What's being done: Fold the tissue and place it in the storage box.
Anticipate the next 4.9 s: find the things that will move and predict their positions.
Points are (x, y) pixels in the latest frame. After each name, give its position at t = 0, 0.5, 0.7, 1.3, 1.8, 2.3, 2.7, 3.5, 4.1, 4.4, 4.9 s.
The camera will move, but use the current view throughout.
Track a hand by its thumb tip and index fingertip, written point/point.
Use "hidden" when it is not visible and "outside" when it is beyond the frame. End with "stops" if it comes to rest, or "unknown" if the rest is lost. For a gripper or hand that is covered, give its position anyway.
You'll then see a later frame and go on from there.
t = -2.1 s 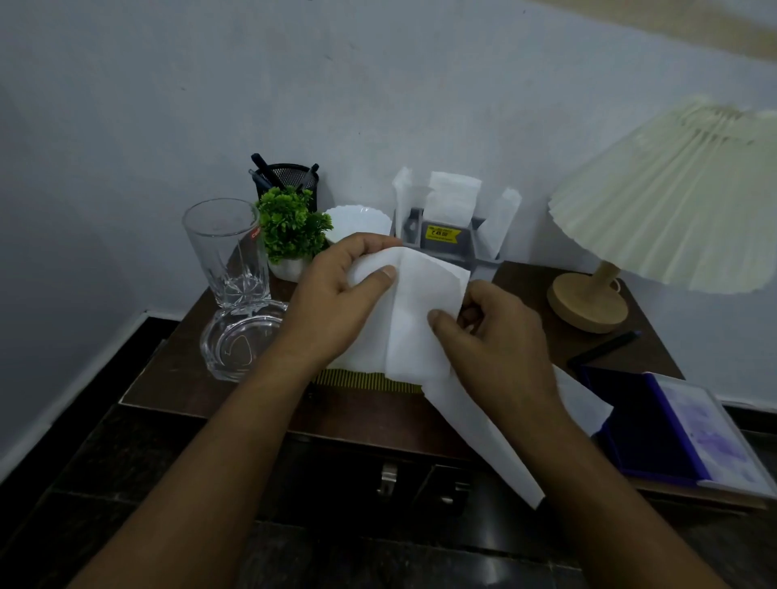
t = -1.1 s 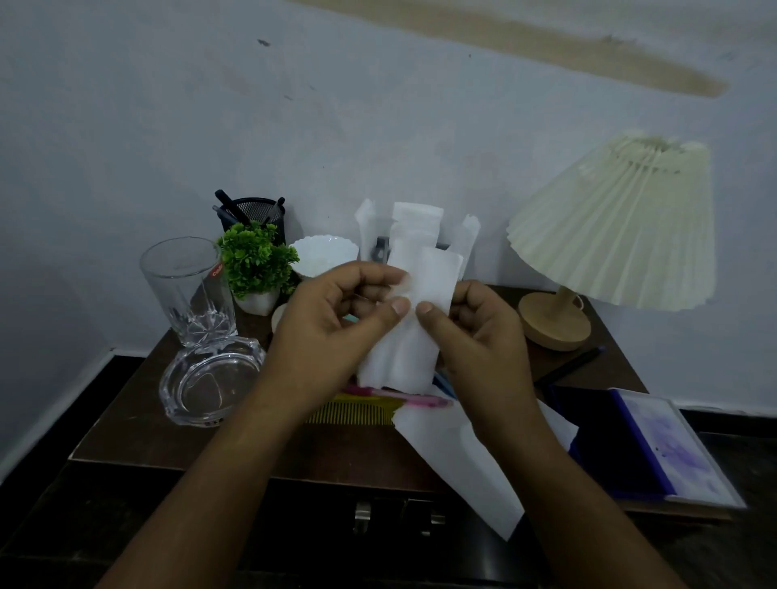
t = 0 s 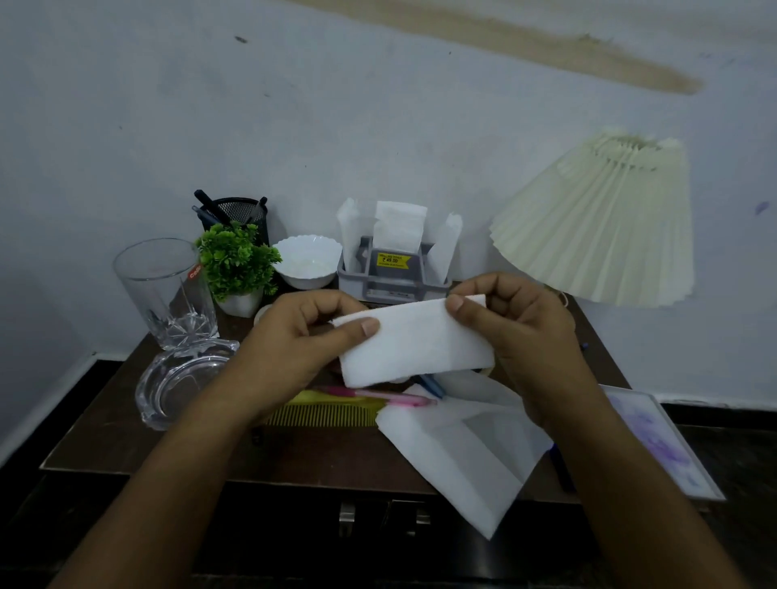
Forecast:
white paper tissue: (413, 341) (396, 359) (378, 356) (382, 326) (387, 304) (399, 293) (402, 276) (409, 222) (407, 234) (409, 234) (403, 243)
left hand: (368, 320)/(372, 325) (389, 321)/(397, 316) (376, 306)/(381, 305) (326, 278)/(339, 274) (380, 307)/(384, 291) (380, 312)/(367, 278) (365, 302)/(365, 296) (381, 264)/(391, 227) (387, 274)/(387, 245) (389, 275)/(386, 245) (392, 277)/(386, 252)
right hand: (452, 306)/(452, 305) (402, 333)/(397, 346) (399, 334)/(393, 348) (437, 311)/(433, 309) (410, 321)/(414, 297) (423, 319)/(425, 316) (422, 313)/(413, 287) (420, 271)/(419, 231) (422, 279)/(415, 247) (422, 286)/(413, 265) (419, 278)/(413, 250)

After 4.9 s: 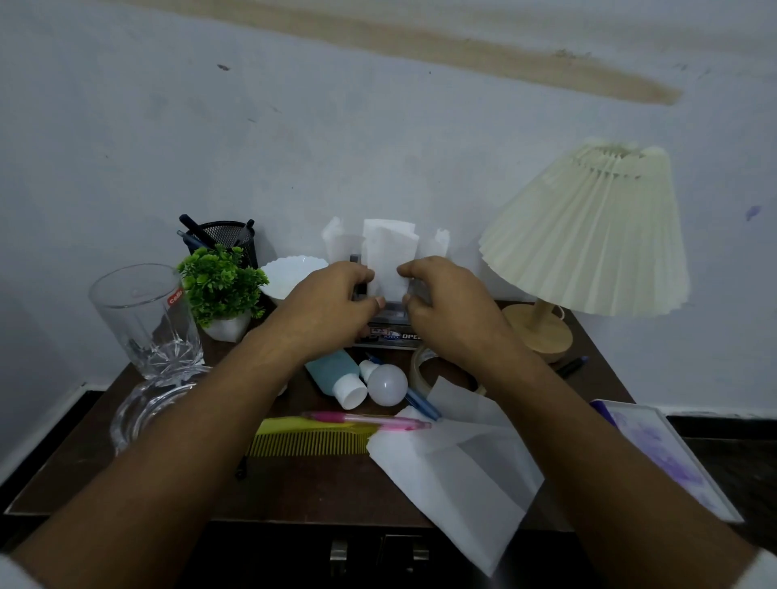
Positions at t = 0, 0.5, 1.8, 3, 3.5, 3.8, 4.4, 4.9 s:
white paper tissue: (459, 471) (459, 471) (508, 450) (421, 376) (421, 385) (417, 379) (416, 405) (413, 453)
left hand: (381, 294)/(375, 270) (387, 301)/(374, 263) (409, 445)/(423, 412) (376, 381)/(364, 333) (336, 345)/(362, 335) (368, 373)/(370, 345) (385, 382)/(395, 395) (403, 401)/(407, 391)
right hand: (409, 294)/(403, 266) (438, 301)/(422, 278) (527, 355)/(513, 355) (446, 379)/(444, 333) (474, 361)/(467, 355) (498, 319)/(476, 305) (451, 351)/(453, 325) (423, 383)/(424, 381)

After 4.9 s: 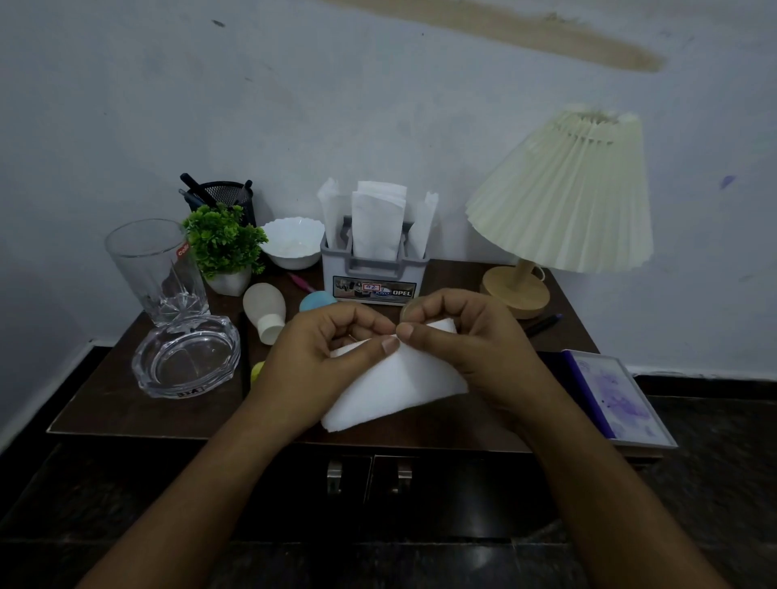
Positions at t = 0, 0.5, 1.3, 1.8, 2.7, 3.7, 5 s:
white paper tissue: (396, 379) (397, 347) (358, 338) (383, 324) (356, 260) (377, 209) (365, 219)
left hand: (389, 342)/(393, 333) (362, 321)/(361, 313) (333, 294)/(342, 294) (381, 333)/(388, 316) (351, 287)/(362, 275) (356, 274)/(359, 240) (356, 264)/(356, 233)
right hand: (406, 326)/(408, 324) (425, 314)/(427, 315) (413, 336)/(407, 338) (415, 305)/(408, 291) (392, 313)/(380, 305) (398, 292)/(391, 249) (388, 280)/(387, 246)

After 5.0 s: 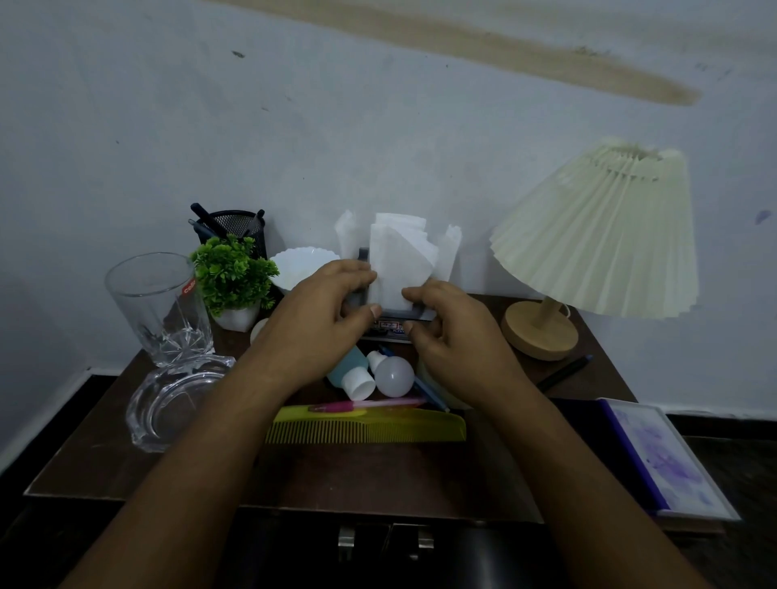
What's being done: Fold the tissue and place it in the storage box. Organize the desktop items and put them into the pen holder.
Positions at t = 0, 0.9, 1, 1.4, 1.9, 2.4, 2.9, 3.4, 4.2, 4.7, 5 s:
white paper tissue: (399, 267) (397, 272) (397, 272) (405, 275) (407, 251) stops
grey plastic storage box: (392, 322) (392, 322) (392, 322) (392, 322) (395, 318) (401, 308) (403, 290) stops
purple ink pad with lid: (641, 458) (641, 458) (641, 458) (641, 458) (641, 458) (641, 458) (641, 458) (641, 458) (641, 458) (620, 449) (624, 447)
small blue stamp: hidden hidden hidden hidden hidden hidden hidden (549, 453) (549, 453) (551, 443) (536, 441)
left hand: (375, 303)/(374, 268) (377, 304)/(385, 274) (376, 303)/(385, 275) (384, 305)/(385, 276) (362, 292)/(356, 272) (364, 294)/(355, 280) (375, 277)/(360, 262) (390, 293)/(393, 274) (506, 441)/(508, 415) (572, 454)/(565, 428) (551, 449)/(551, 431)
right hand: (409, 319)/(408, 282) (421, 310)/(408, 280) (424, 308)/(410, 279) (419, 311)/(415, 279) (446, 305)/(441, 288) (443, 316)/(447, 285) (438, 306)/(451, 267) (467, 328)/(459, 293) (641, 411)/(621, 392) (699, 478)/(711, 449) (725, 454)/(727, 418)

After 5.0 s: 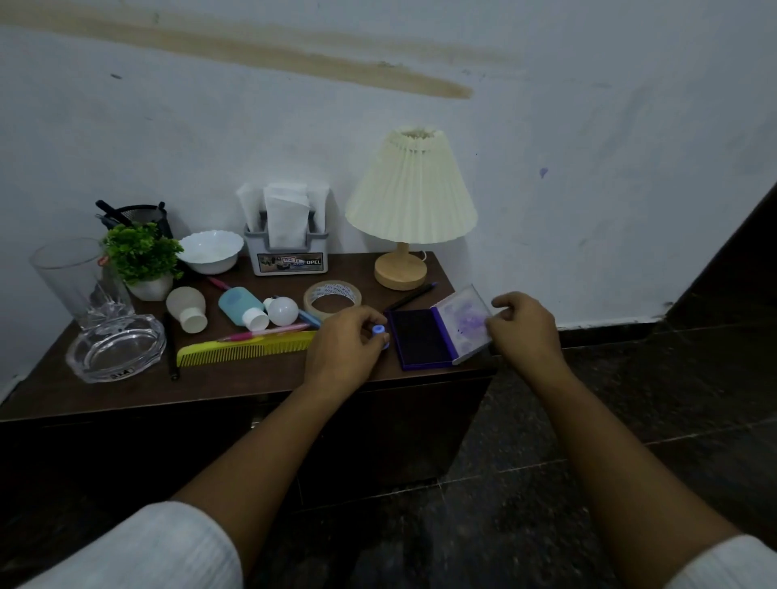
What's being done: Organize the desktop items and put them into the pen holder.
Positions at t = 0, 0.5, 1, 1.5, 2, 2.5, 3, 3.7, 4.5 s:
purple ink pad with lid: (444, 332) (415, 334) (440, 333) (444, 333) (448, 333) stops
small blue stamp: (379, 333) (367, 339) (394, 340) (405, 343) stops
clear drinking glass: (85, 285) (85, 285) (85, 285) (85, 285) (85, 285) (85, 285) (85, 285) (66, 287) (99, 322)
left hand: (386, 334)/(386, 323) (373, 342)/(374, 327) (401, 345)/(403, 328) (407, 352)/(406, 320) (333, 346)/(333, 324) (164, 324)/(159, 317) (41, 314)/(29, 301) outside/(19, 268) outside/(57, 309)
right hand: (489, 318)/(495, 298) (405, 339)/(419, 329) (424, 353)/(450, 333) (427, 359)/(452, 335) (373, 316)/(377, 303) (260, 336)/(262, 320) (90, 312)/(104, 278) (53, 315)/(78, 271) (110, 338)/(118, 301)

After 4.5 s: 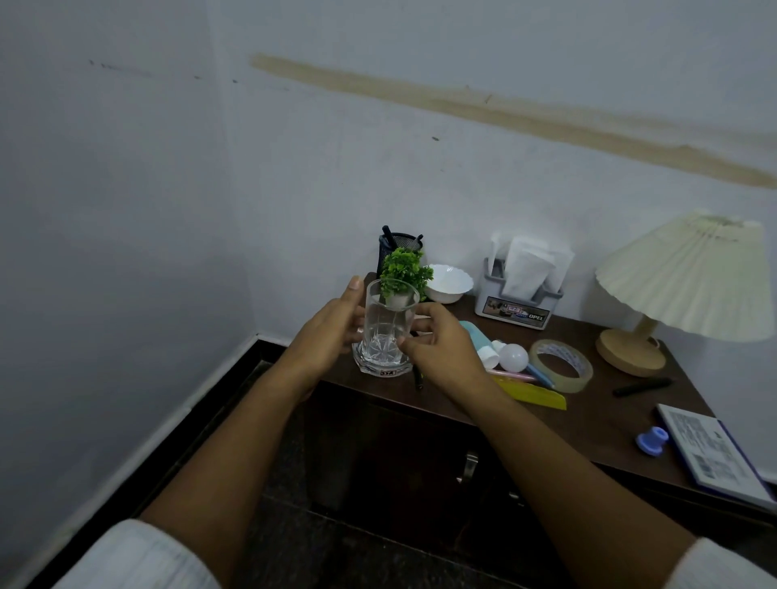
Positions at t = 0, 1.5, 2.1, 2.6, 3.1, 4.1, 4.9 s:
small potted green plant: (404, 274) (406, 272) (453, 217) (455, 257) (453, 264) (462, 263) (462, 263)
blue squeeze bottle with white cap: (478, 342) (478, 342) (478, 342) (478, 342) (478, 342) (464, 333) (487, 308)
beige squeeze bottle with white cap: (427, 328) (427, 328) (427, 328) (427, 328) (427, 328) hidden (445, 349)
left hand: (360, 277)/(375, 306) (386, 237)/(397, 294) (447, 176)/(447, 232) (457, 213)/(445, 251) (454, 221)/(435, 252) (446, 328)/(436, 317) (460, 328)/(444, 312)
right hand: (399, 339)/(408, 311) (409, 303)/(407, 295) (459, 244)/(460, 244) (461, 280)/(456, 273) (464, 287)/(458, 278) (463, 339)/(475, 324) (490, 305)/(496, 290)

